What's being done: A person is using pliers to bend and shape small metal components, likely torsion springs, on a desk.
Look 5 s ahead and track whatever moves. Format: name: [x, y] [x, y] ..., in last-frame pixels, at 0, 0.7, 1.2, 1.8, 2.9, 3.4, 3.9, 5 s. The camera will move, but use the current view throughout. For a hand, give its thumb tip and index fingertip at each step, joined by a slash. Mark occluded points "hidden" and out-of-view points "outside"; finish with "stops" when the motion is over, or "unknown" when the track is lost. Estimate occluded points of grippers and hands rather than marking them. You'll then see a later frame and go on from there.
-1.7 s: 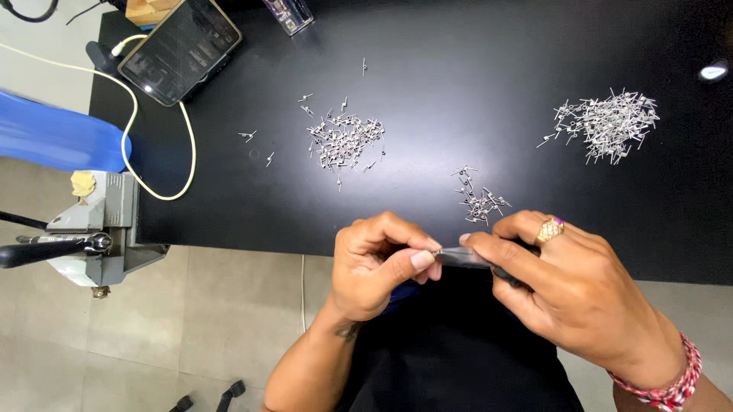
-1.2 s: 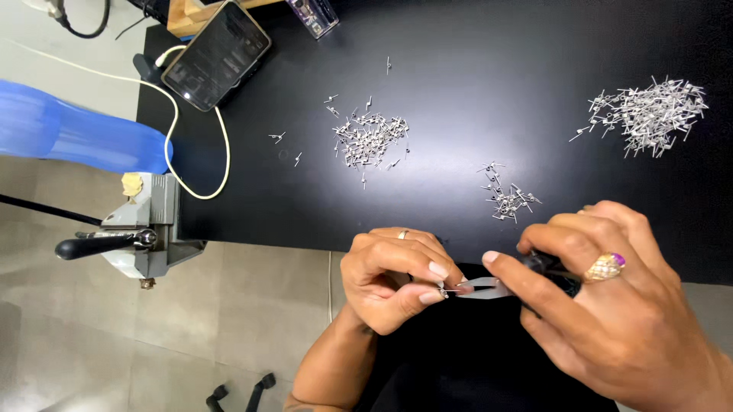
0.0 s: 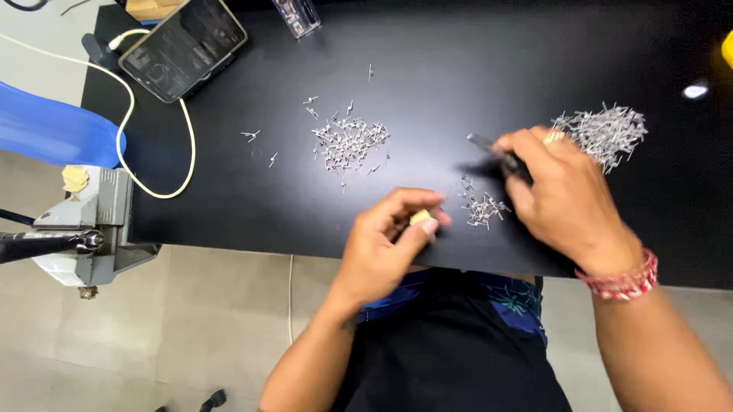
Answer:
black-handled pliers: [504, 159] [520, 222] [498, 231] [494, 231] [495, 249] [510, 244] [495, 254] [458, 167]
black-handled tool with yellow tip: [418, 219] [421, 251] [420, 250] [416, 227] [425, 267] [423, 261] hidden [388, 210]
small metal torsion spring: hidden [452, 211] [448, 210] [445, 209] [446, 228] [442, 222] [446, 244] hidden
left hand: [430, 222]/[440, 204] [444, 216]/[447, 212] [439, 214]/[440, 212] [437, 217]/[436, 205] [444, 239]/[428, 240] [438, 230]/[442, 211] [439, 247]/[437, 241] [397, 213]/[400, 194]
right hand: [512, 169]/[500, 153] [497, 232]/[494, 212] [496, 234]/[475, 220] [495, 243]/[483, 217] [501, 257]/[477, 235] [516, 249]/[494, 224] [503, 252]/[480, 230] [465, 177]/[455, 165]

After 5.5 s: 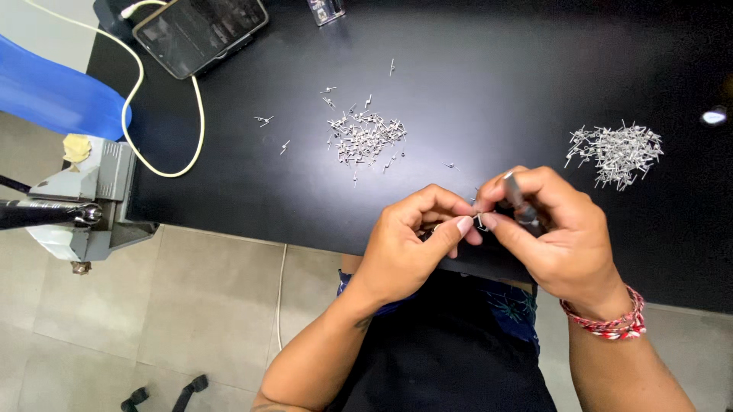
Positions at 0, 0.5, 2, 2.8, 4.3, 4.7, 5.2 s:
black-handled pliers: [521, 206] [508, 227] [495, 244] [501, 233] [508, 199] [502, 226] [486, 229]
black-handled tool with yellow tip: [426, 232] [422, 244] [424, 249] [409, 246] [440, 230] [413, 241] [415, 245]
small metal torsion spring: [478, 219] [450, 200] [449, 222] [428, 208] hidden hidden hidden
small metal torsion spring: hidden hidden hidden hidden [471, 217] [437, 198] [440, 204]
left hand: [468, 222]/[470, 218] [442, 208]/[445, 204] [442, 219]/[441, 220] [422, 216]/[425, 210] [463, 227]/[457, 206] [428, 205]/[431, 201] [433, 211]/[434, 208]
right hand: [485, 215]/[497, 201] [505, 234]/[493, 221] [497, 255]/[482, 232] [498, 244]/[491, 224] [474, 219]/[478, 203] [494, 234]/[484, 221] [486, 237]/[469, 221]

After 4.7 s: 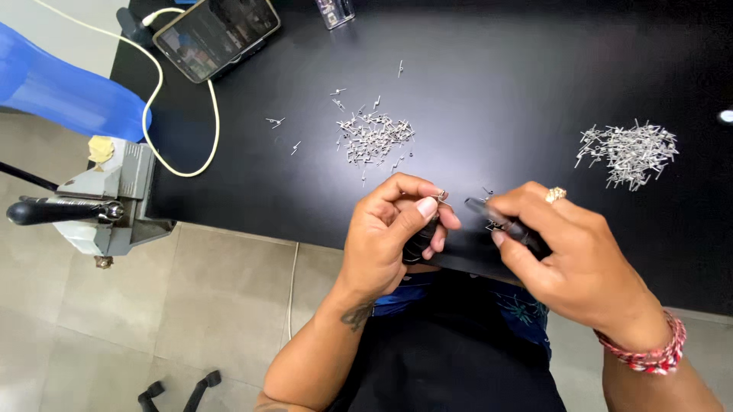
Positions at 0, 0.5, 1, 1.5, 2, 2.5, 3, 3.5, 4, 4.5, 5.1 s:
black-handled pliers: [507, 225] [492, 229] [496, 230] [489, 245] [495, 249] [507, 239] [566, 219] [558, 209] [584, 212] [526, 215] [558, 227]
black-handled tool with yellow tip: [418, 239] [420, 244] [421, 218] [417, 249] [421, 266] [422, 252] [334, 201] [448, 223] [464, 221] [464, 225] [475, 245]
small metal torsion spring: [441, 197] [444, 203] [443, 202] [437, 222] [438, 229] [437, 219] [389, 128] [341, 37] stops
left hand: [433, 204]/[437, 200] [438, 211]/[439, 207] [443, 215]/[439, 193] [436, 211]/[434, 225] [443, 240]/[429, 237] [435, 225]/[438, 219] [358, 184]/[347, 130] [458, 229]/[469, 199] [478, 221]/[491, 201] [481, 226]/[492, 205] [499, 246]/[501, 220]
right hand: [499, 234]/[489, 221] [491, 237]/[474, 221] [496, 244]/[486, 220] [493, 256]/[476, 232] [503, 256]/[484, 237] [514, 249]/[496, 226] [564, 220]/[550, 206] [552, 205]/[544, 202] [568, 210]/[567, 202] [541, 223]/[528, 210] [517, 240]/[529, 218]

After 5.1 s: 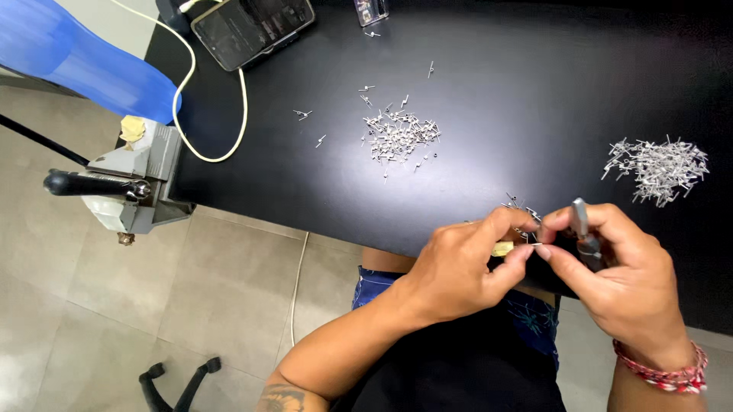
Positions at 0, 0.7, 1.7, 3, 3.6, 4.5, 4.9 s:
black-handled pliers: [585, 238] [598, 240] [540, 244] [544, 265] [541, 258] [609, 280] [626, 278]
black-handled tool with yellow tip: [499, 250] [465, 239] [463, 260] [467, 273] [455, 263] hidden hidden
small metal torsion spring: [534, 243] [512, 224] [495, 217] [495, 237] [487, 241] hidden hidden
left hand: [524, 252]/[528, 226] [503, 227]/[514, 222] [490, 225]/[504, 208] [489, 248]/[477, 245] [480, 247]/[479, 241] [390, 132]/[372, 140] [356, 60]/[365, 33]
right hand: [541, 248]/[555, 227] [562, 248]/[565, 234] [539, 250]/[525, 231] [549, 274]/[530, 249] [549, 265]/[531, 237] [596, 280]/[582, 258] [610, 282]/[609, 259]

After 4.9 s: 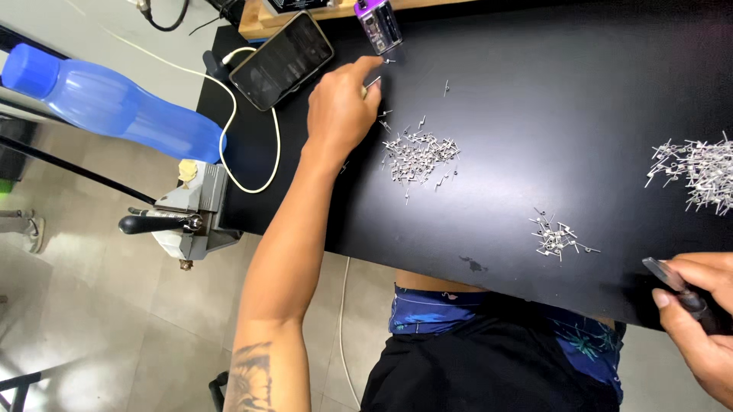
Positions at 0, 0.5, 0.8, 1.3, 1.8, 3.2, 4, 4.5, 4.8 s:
black-handled pliers: [684, 294] [684, 292] [667, 278] [612, 237] [624, 238] [562, 274] [563, 292] [578, 289] [564, 289]
black-handled tool with yellow tip: hidden hidden [435, 237] [487, 269] [487, 274] [471, 287] [472, 303] [475, 293] [474, 295]
small metal torsion spring: [389, 61] [388, 64] [473, 189] [529, 240] [542, 242] [503, 256] [507, 266] stops
left hand: [371, 89]/[377, 63] [385, 69]/[381, 65] [463, 190]/[468, 187] [515, 239]/[519, 234] [512, 247]/[515, 247] [496, 257]/[500, 252] [501, 279]/[494, 272] [490, 268]/[492, 263] [491, 270]/[495, 265]
right hand: [664, 298]/[661, 272] [658, 290]/[664, 270] [607, 269]/[626, 254] [542, 244]/[568, 228] [553, 243]/[583, 233] [574, 281]/[542, 254] [568, 300]/[538, 271] [591, 289]/[559, 264] [580, 295]/[549, 263]

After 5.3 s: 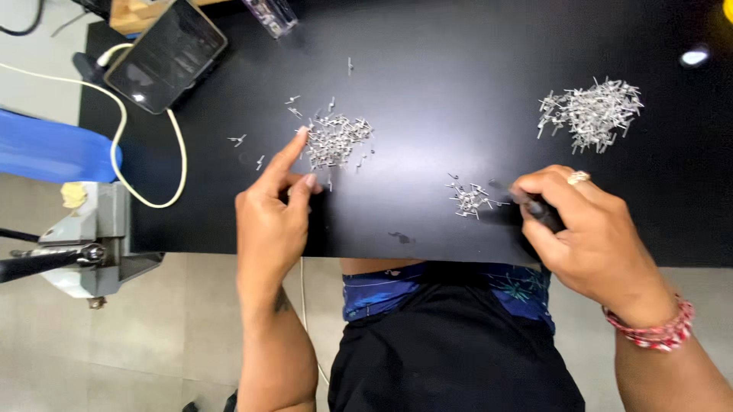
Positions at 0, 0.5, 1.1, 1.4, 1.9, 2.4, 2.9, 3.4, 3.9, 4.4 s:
black-handled pliers: [531, 206] [550, 198] [540, 202] [535, 216] [477, 230] [479, 233] [477, 248] [483, 250] [492, 244] [476, 257]
black-handled tool with yellow tip: [286, 195] [404, 227] [445, 244] [400, 242] [400, 258] [403, 229] [397, 258] [400, 279] [397, 266] hidden
small metal torsion spring: [385, 156] [356, 87] stops
small metal torsion spring: [502, 204] [495, 208] [481, 229] [447, 214] [426, 211] [427, 210] [426, 230] [429, 235] [422, 232] [425, 252]
left hand: [303, 182]/[303, 133] [421, 225]/[431, 213] [468, 240]/[467, 233] [438, 221]/[446, 212] [415, 222]/[418, 216] [426, 224]/[428, 205] [412, 223]/[416, 231] [423, 248]/[412, 244] [420, 238]/[417, 206] [418, 254]/[417, 252]
right hand: [530, 208]/[519, 195] [506, 208]/[522, 196] [494, 226]/[510, 208] [506, 228]/[508, 206] [478, 237]/[457, 217] [482, 247]/[464, 219] [486, 262]/[461, 232] [491, 257]/[462, 234] [503, 246]/[471, 224] [483, 260]/[457, 234]

